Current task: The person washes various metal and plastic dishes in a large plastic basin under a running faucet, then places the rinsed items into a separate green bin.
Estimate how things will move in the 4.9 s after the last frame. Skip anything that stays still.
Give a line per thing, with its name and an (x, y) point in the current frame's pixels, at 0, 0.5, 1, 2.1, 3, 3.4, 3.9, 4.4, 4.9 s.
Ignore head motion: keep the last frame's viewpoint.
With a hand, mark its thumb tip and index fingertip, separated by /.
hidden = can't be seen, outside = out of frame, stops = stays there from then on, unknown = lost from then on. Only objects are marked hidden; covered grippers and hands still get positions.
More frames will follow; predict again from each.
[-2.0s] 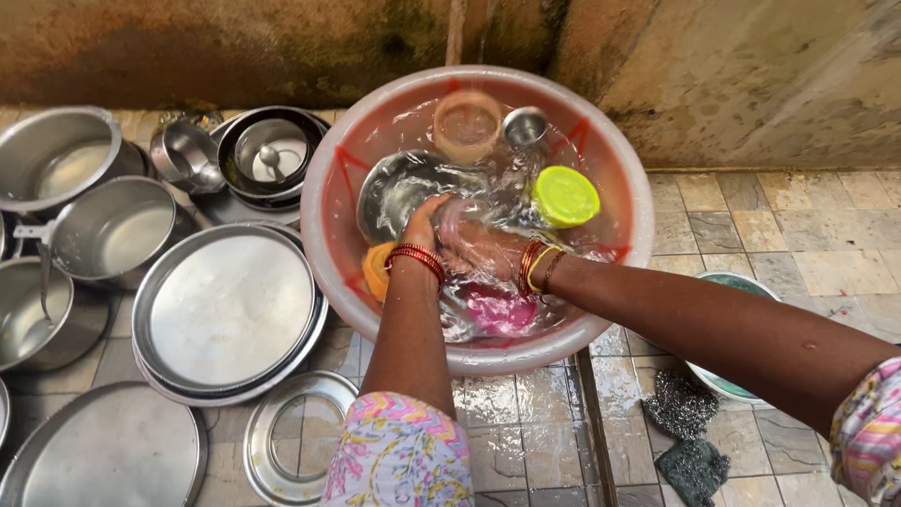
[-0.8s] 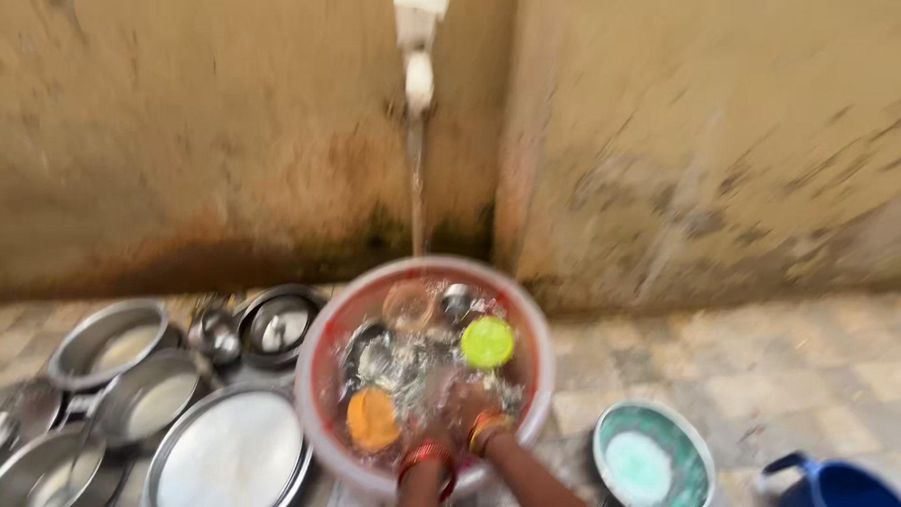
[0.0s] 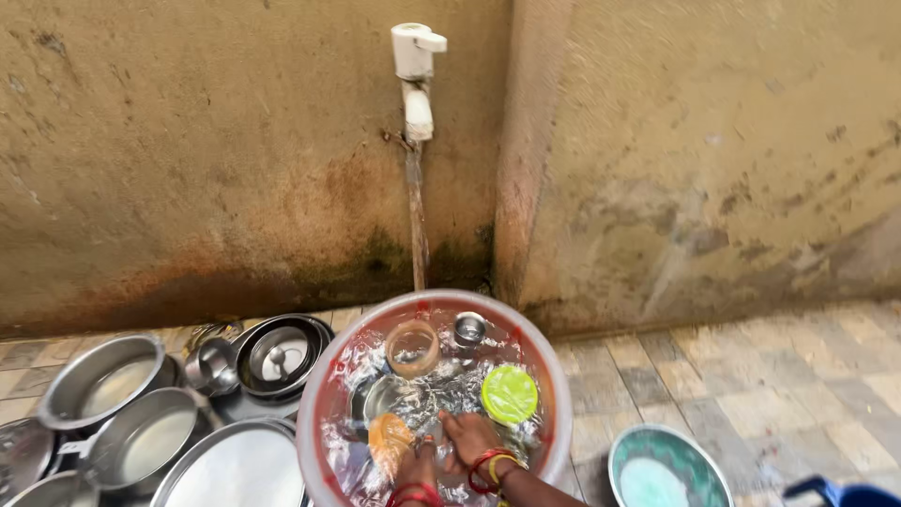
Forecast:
clear plastic container: (445, 441) (435, 438) (429, 426) (436, 452) (369, 424) (417, 421) (424, 445) (402, 422) (387, 410)
orange plastic lid: (390, 442) (390, 442) (390, 442) (390, 442) (390, 442) (390, 371) (403, 390) hidden hidden
left hand: (429, 433)/(422, 439) (413, 394)/(436, 406) (417, 397)/(436, 403) (416, 404)/(433, 410) (342, 396)/(358, 392) (382, 384)/(397, 387) (397, 385)/(418, 396) (380, 381)/(378, 401) (414, 437)/(410, 417)
right hand: (444, 415)/(449, 446) (426, 454)/(412, 435) (441, 450)/(415, 431) (433, 446)/(436, 457) (383, 417)/(381, 424) (393, 362)/(396, 361) (443, 400)/(435, 402) (435, 415)/(433, 398) (467, 455)/(442, 423)

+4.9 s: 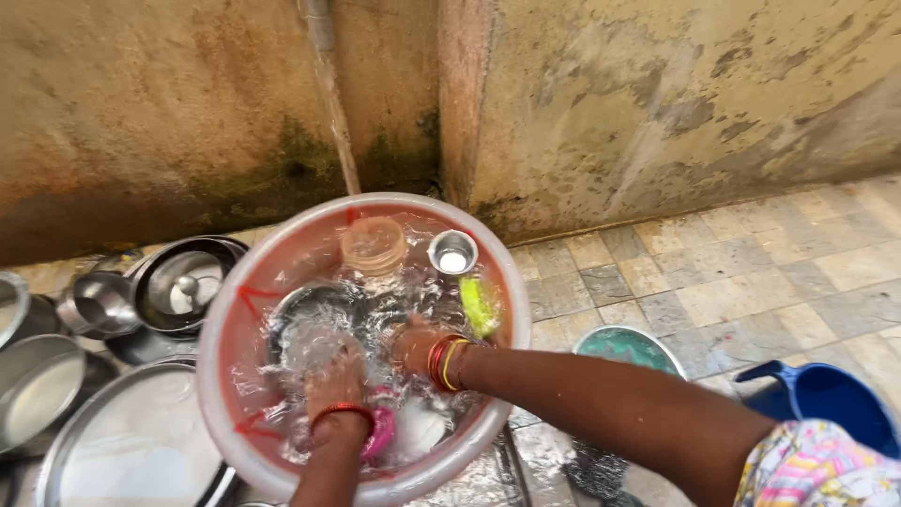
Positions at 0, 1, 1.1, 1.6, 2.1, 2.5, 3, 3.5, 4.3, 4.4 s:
clear plastic container: (318, 345) (289, 361) (265, 358) (322, 351) (323, 402) (312, 367) stops
orange plastic lid: hidden (283, 299) (249, 304) (304, 291) (327, 322) (290, 298) (281, 297) (284, 296) (275, 305) (270, 300)
pink plastic lid: (377, 430) (377, 430) (377, 430) (362, 355) (348, 287) (305, 278) (295, 278) (302, 280) (289, 285) (287, 283)
translucent peach plastic container: (374, 248) (374, 248) (374, 248) (374, 248) (374, 248) (378, 266) (383, 286) (387, 305) (314, 288) (310, 282)
lime green plastic lid: (479, 306) (479, 306) (479, 306) (479, 306) (479, 306) (479, 306) (479, 306) (479, 306) (471, 321) (464, 320)
left hand: (353, 371)/(348, 349) (257, 307)/(295, 304) (230, 318)/(261, 312) (276, 303)/(324, 304) (273, 332)/(324, 334) (262, 317)/(312, 319) (264, 312)/(317, 310) (268, 316)/(324, 310) (261, 321)/(300, 323) (262, 325)/(304, 326)
right hand: (417, 383)/(386, 351) (359, 281)/(367, 285) (350, 377)/(331, 361) (368, 386)/(345, 377) (337, 257)/(354, 251) (387, 304)/(389, 293) (391, 393)/(393, 386) (377, 257)/(371, 271) (450, 374)/(441, 360) (430, 372)/(431, 354)

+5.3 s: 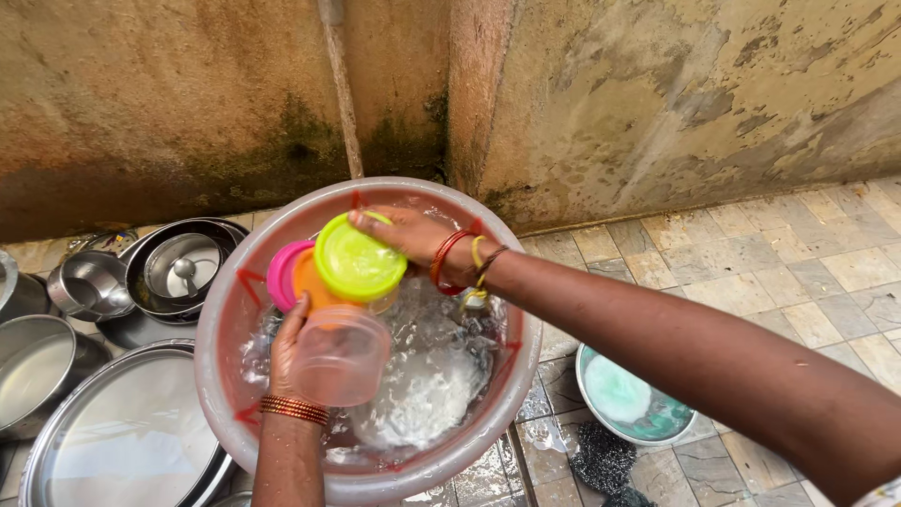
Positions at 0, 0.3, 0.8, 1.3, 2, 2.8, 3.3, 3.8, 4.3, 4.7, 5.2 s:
clear plastic container: (338, 356) (362, 355) (337, 352) (319, 329) (326, 353) outside outside hidden hidden hidden hidden
orange plastic lid: (313, 282) (327, 306) (347, 273) (321, 254) hidden hidden hidden hidden hidden hidden hidden
pink plastic lid: (289, 275) (303, 269) (269, 278) (250, 271) (232, 290) outside outside hidden hidden hidden hidden
translucent peach plastic container: hidden hidden (364, 275) (343, 253) (357, 264) outside outside hidden hidden hidden hidden
lime green plastic lid: (359, 255) (352, 269) (309, 280) (292, 267) (249, 272) hidden hidden hidden hidden hidden hidden
small steel cup: hidden hidden hidden hidden (423, 339) outside outside hidden hidden hidden hidden
left hand: (299, 298)/(341, 292) (311, 294)/(345, 288) (296, 296)/(330, 289) (272, 285)/(308, 272) (266, 294)/(322, 297) outside outside unknown
right hand: (357, 219)/(352, 236) (350, 246)/(371, 234) (485, 339)/(486, 332) (454, 348)/(454, 337) (390, 326)/(397, 338) outside/(270, 409) outside/(173, 459) outside unknown

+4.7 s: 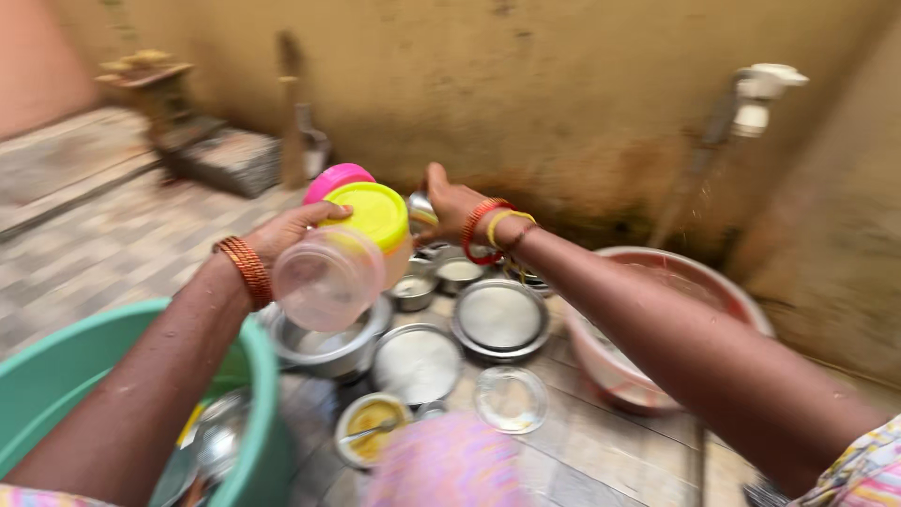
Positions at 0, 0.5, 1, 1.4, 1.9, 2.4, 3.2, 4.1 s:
clear plastic container: (328, 279) outside outside outside hidden hidden hidden hidden
pink plastic lid: (336, 182) (144, 442) (169, 472) (156, 448) hidden hidden hidden hidden
lime green plastic lid: (365, 214) (180, 453) (200, 493) (187, 483) hidden hidden hidden hidden
small steel cup: (421, 210) (214, 425) hidden hidden hidden hidden hidden hidden
long steel spatula: hidden (641, 346) (641, 346) (641, 346) hidden hidden hidden (631, 363)
left hand: (343, 211)/(363, 230) (156, 456)/(176, 465) (183, 478)/(144, 470) (176, 438)/(142, 417) (468, 243)/(466, 241) (610, 363)/(607, 361) (590, 321)/(585, 328) (579, 312)/(582, 327)
right hand: (417, 246)/(428, 187) (217, 451)/(213, 427) (233, 464)/(235, 458) (232, 460)/(216, 447) (544, 260)/(537, 253) (637, 379)/(642, 357) (607, 323)/(613, 315) (606, 340)/(609, 345)

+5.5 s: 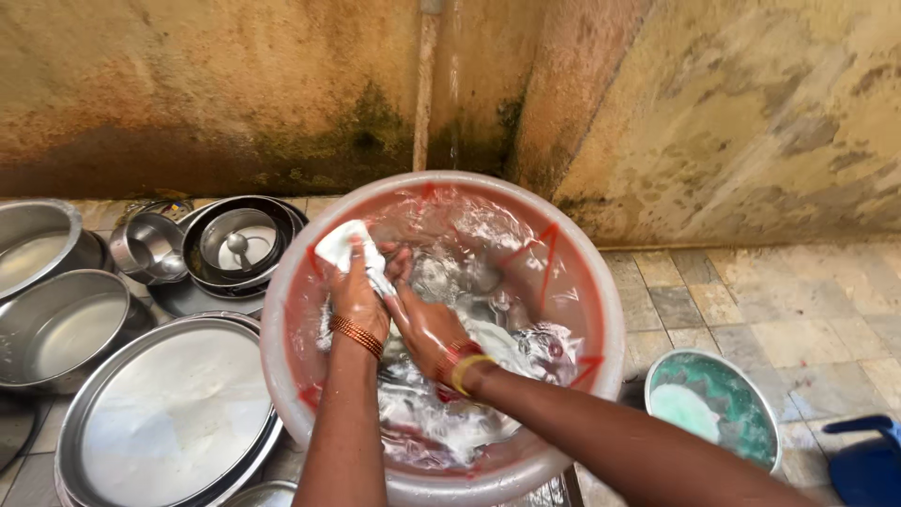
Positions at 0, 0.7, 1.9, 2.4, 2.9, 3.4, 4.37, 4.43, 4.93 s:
long steel spatula: (390, 299) hidden (406, 266) (395, 278) (283, 95) (307, 199) (343, 357) (345, 353) (352, 320)
small flat steel plate: (472, 380) (472, 380) (455, 321) (450, 302) (339, 194) (327, 261) (417, 275) (425, 270) (447, 238)
small straight-sided steel pot: hidden hidden hidden hidden hidden hidden (484, 365) (474, 375) (447, 329)
left hand: (356, 243)/(367, 237) (421, 308)/(414, 321) (423, 273)/(413, 288) (424, 284)/(411, 304) (318, 136)/(311, 151) (285, 234)/(283, 237) (327, 269)/(354, 283) (338, 271)/(367, 282) (343, 227)/(375, 236)
right hand: (393, 306)/(399, 299) (481, 360)/(478, 347) (438, 275)/(467, 252) (465, 279)/(476, 244) (474, 381)/(480, 381) (475, 393)/(478, 388) (484, 357)/(474, 347) (490, 341)/(480, 330) (442, 336)/(433, 314)

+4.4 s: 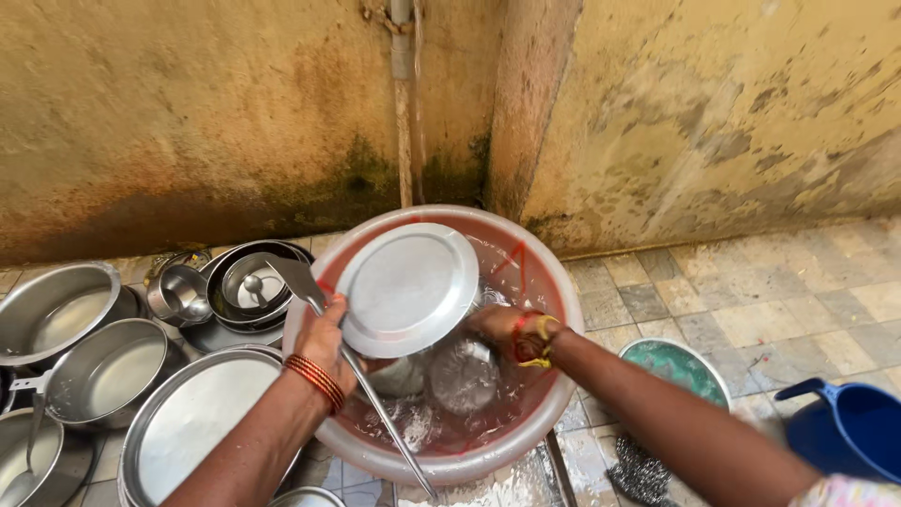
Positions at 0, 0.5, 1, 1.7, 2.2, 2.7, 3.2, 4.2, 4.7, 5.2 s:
long steel spatula: (352, 363) (356, 336) (55, 208) outside hidden hidden hidden hidden hidden hidden
small flat steel plate: (407, 289) (421, 257) (238, 288) outside hidden hidden hidden hidden hidden hidden
small straight-sided steel pot: (463, 375) (435, 337) (413, 302) outside hidden hidden hidden hidden hidden hidden
shallow steel bowl: (394, 369) (394, 369) (394, 369) (394, 369) (394, 369) (394, 369) (394, 369) (381, 332) (404, 327) (394, 328)
left hand: (340, 297)/(365, 304) (341, 261)/(367, 266) (89, 250)/(128, 285) outside unknown
right hand: (474, 344)/(466, 336) (430, 342)/(423, 326) (485, 270)/(423, 300) outside/(83, 452) unknown

